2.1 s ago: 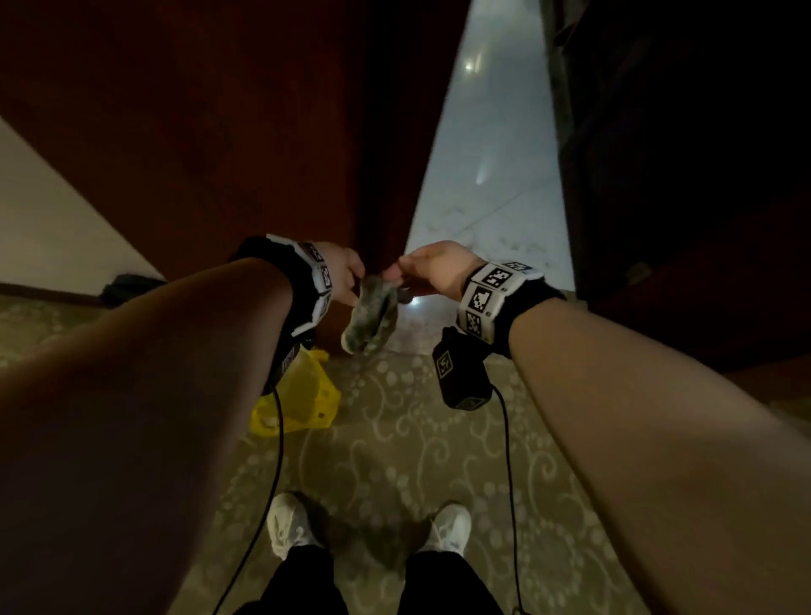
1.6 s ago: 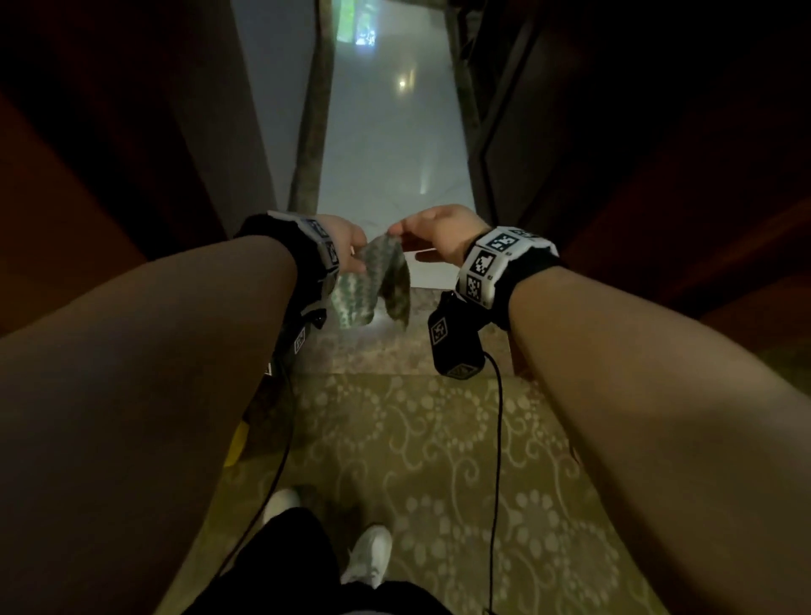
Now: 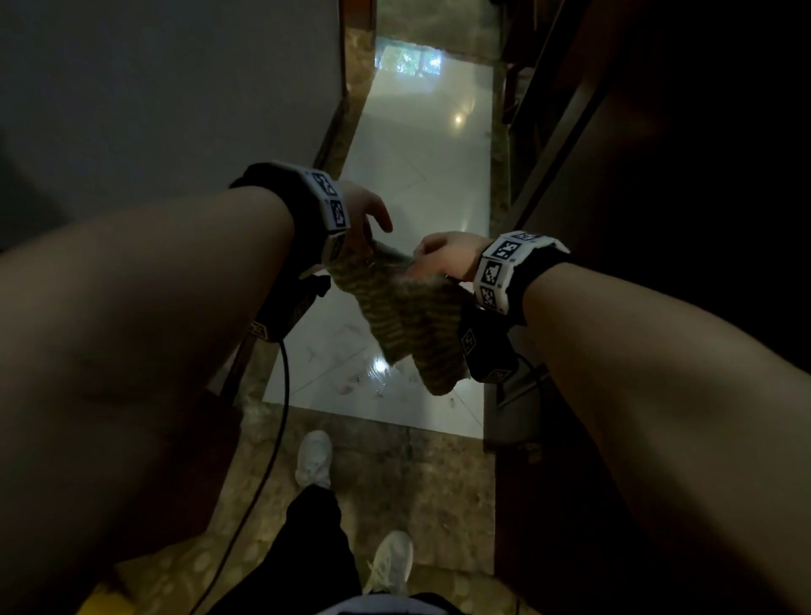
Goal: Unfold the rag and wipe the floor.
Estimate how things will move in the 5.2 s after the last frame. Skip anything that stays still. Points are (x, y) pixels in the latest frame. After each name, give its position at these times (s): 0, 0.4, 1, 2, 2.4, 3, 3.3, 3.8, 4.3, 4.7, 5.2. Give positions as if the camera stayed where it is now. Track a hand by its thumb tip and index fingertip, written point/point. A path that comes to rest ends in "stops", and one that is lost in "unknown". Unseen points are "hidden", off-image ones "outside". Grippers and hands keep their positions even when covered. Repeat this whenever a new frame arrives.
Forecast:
green and grey patterned rag: (408, 311) (355, 223) (356, 233) (346, 315) (343, 315) (341, 314) (340, 316) (330, 330) (316, 348) stops
left hand: (378, 248)/(386, 221) (329, 184)/(323, 180) (322, 209)/(325, 211) (330, 315)/(332, 292) (332, 324)/(340, 311) (331, 329)/(336, 322) (326, 334)/(337, 328) (313, 349)/(328, 342) (305, 365)/(315, 360) (307, 351)/(309, 340) (311, 365)/(307, 347)
right hand: (403, 271)/(409, 266) (389, 209)/(402, 215) (389, 222)/(392, 231) (366, 323)/(369, 309) (354, 340)/(352, 321) (344, 330)/(345, 319) (343, 337)/(344, 322) (335, 350)/(334, 336) (324, 369)/(319, 354) (321, 362)/(314, 345) (320, 371)/(313, 357)

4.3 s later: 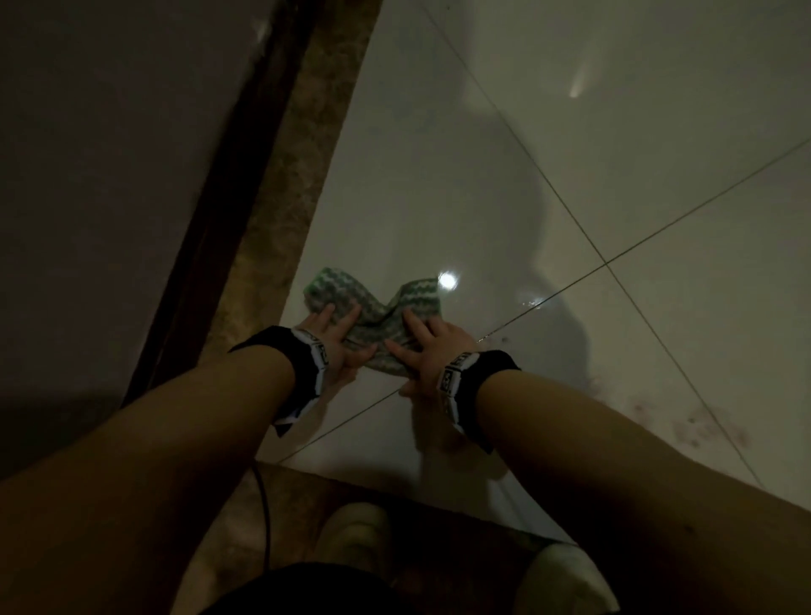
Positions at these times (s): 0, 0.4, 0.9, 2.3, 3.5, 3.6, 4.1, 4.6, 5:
green and grey patterned rag: (376, 322) (369, 332) (367, 334) (407, 416) (529, 294) (530, 281) (533, 273) (524, 317) (516, 394)
left hand: (347, 368)/(373, 347) (353, 333)/(358, 298) (362, 367)/(353, 313) (379, 435)/(397, 395) (490, 308)/(532, 255) (491, 301)/(532, 241) (497, 299)/(536, 233) (493, 349)/(521, 281) (496, 440)/(514, 358)
right hand: (398, 387)/(384, 337) (390, 369)/(371, 317) (386, 388)/(367, 343) (452, 483)/(413, 439) (529, 314)/(538, 273) (529, 306)/(538, 264) (531, 305)/(537, 258) (524, 358)/(527, 306) (520, 440)/(514, 386)

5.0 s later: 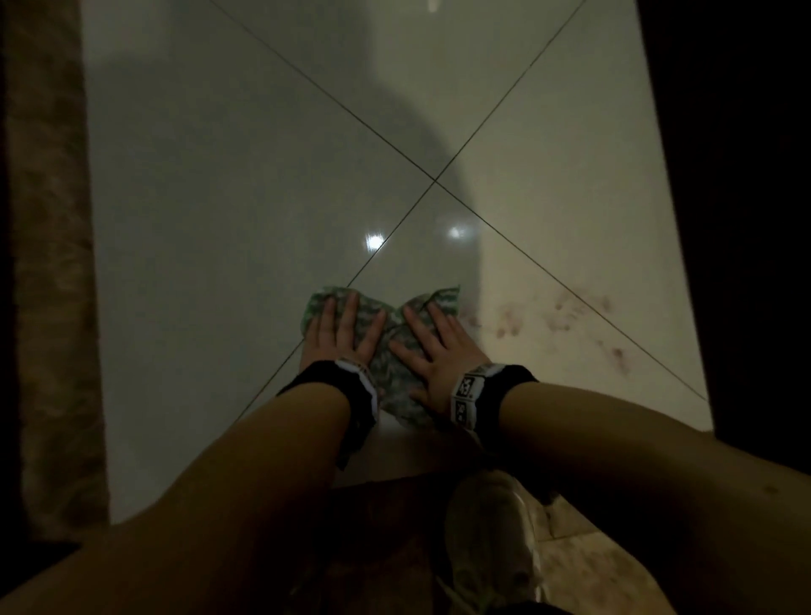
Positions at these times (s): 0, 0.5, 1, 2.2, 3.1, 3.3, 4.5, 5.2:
green and grey patterned rag: (389, 345) (404, 386) (448, 379) (463, 194) (495, 217) (507, 235) (495, 370) (532, 391)
left hand: (382, 398)/(378, 309) (397, 439)/(392, 349) (446, 425)/(439, 342) (475, 226)/(450, 155) (510, 245)/(480, 180) (520, 265)/(496, 198) (489, 403)/(484, 341) (508, 437)/(526, 362)
right hand: (405, 389)/(386, 337) (436, 443)/(404, 382) (479, 442)/(455, 372) (490, 240)/(457, 179) (523, 265)/(498, 201) (531, 283)/(510, 220) (519, 406)/(502, 362) (567, 432)/(553, 378)

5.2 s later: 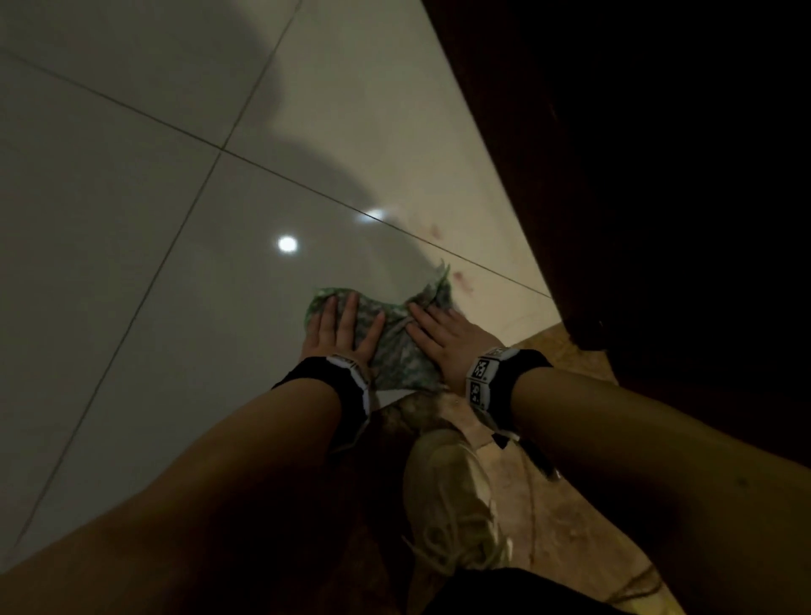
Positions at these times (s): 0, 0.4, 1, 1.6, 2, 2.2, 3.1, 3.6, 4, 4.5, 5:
green and grey patterned rag: (389, 336) (436, 323) (439, 273) (417, 180) (400, 143) (402, 141) (475, 259) (465, 289) (396, 305) (342, 316) (298, 330)
left hand: (378, 387)/(379, 310) (434, 360)/(426, 298) (437, 298)/(430, 246) (419, 208)/(403, 153) (409, 171)/(385, 122) (409, 167)/(387, 118) (474, 286)/(474, 236) (459, 319)/(461, 267) (381, 332)/(390, 278) (329, 347)/(333, 289) (284, 363)/(289, 305)
right hand: (430, 364)/(406, 317) (466, 364)/(451, 303) (454, 304)/(449, 248) (430, 209)/(421, 152) (421, 169)/(400, 116) (418, 173)/(400, 117) (478, 303)/(489, 243) (467, 340)/(475, 273) (414, 333)/(402, 279) (368, 347)/(344, 287) (333, 355)/(299, 301)

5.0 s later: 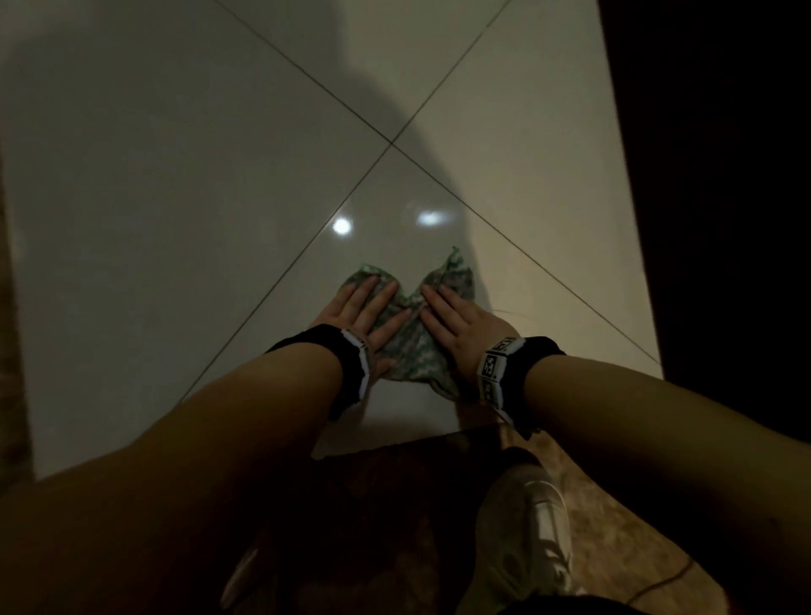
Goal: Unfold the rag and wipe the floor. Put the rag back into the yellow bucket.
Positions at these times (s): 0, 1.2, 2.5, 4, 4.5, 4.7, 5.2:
green and grey patterned rag: (412, 330) (212, 348) (179, 172) (494, 208) (483, 242) (500, 224) outside
left hand: (393, 358)/(408, 303) (213, 386)/(192, 326) (185, 199)/(160, 142) (490, 234)/(486, 178) (439, 232)/(441, 226) (442, 205)/(440, 195) (626, 309)/(555, 251)
right hand: (438, 362)/(418, 302) (247, 369)/(195, 315) (199, 212)/(176, 139) (502, 246)/(499, 187) (531, 222)/(511, 227) (565, 198)/(548, 205) outside

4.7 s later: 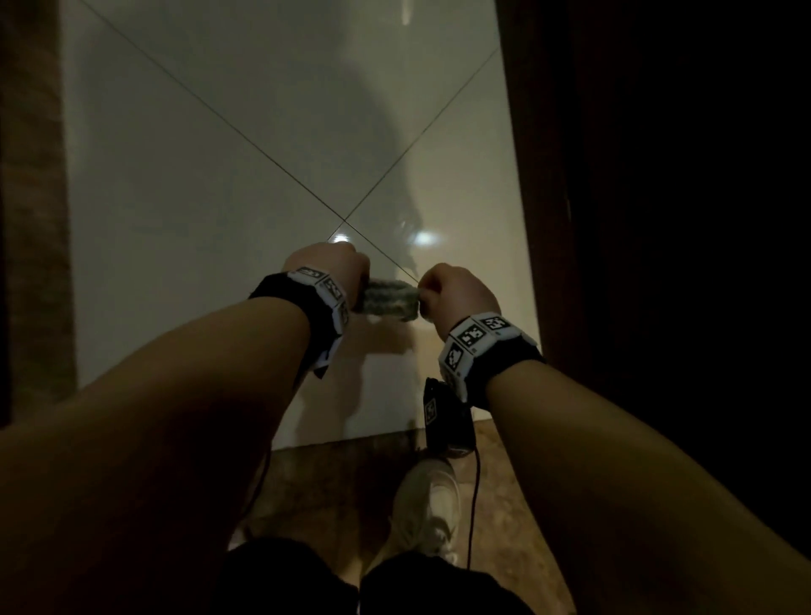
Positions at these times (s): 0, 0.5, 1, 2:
green and grey patterned rag: (388, 299) (411, 396) hidden hidden
left hand: (350, 287)/(356, 275) (334, 382)/(340, 349) unknown
right hand: (422, 288)/(419, 289) (474, 363)/(463, 361) unknown

